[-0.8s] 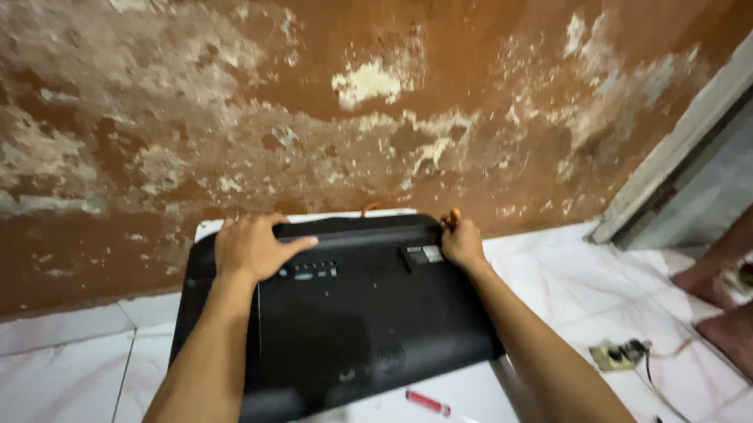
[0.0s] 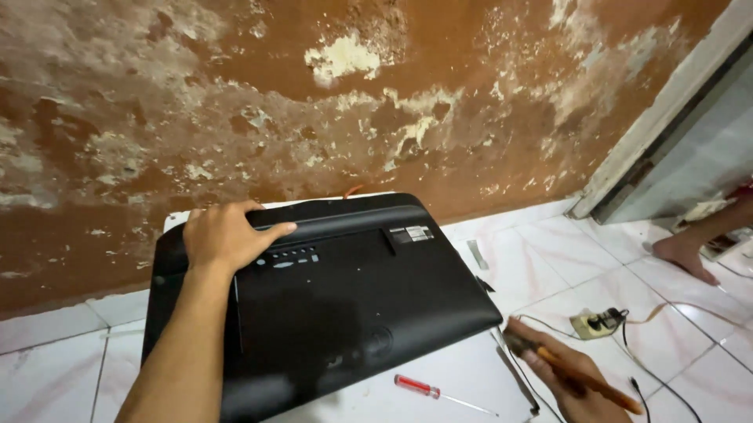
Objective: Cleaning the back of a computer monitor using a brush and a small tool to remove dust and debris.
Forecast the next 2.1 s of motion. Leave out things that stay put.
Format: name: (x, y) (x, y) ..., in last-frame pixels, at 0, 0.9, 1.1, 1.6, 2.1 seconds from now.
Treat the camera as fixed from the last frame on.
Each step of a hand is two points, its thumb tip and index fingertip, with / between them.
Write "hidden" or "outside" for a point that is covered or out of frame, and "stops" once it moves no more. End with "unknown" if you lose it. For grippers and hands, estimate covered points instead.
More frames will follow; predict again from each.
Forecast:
orange-handled brush: (571, 372) (518, 354) (519, 365) (553, 415) (451, 369)
right hand: (526, 357)/(510, 330) (496, 333)/(491, 304) (497, 347)/(485, 319) (551, 417)/(524, 388) (466, 370)/(473, 368)

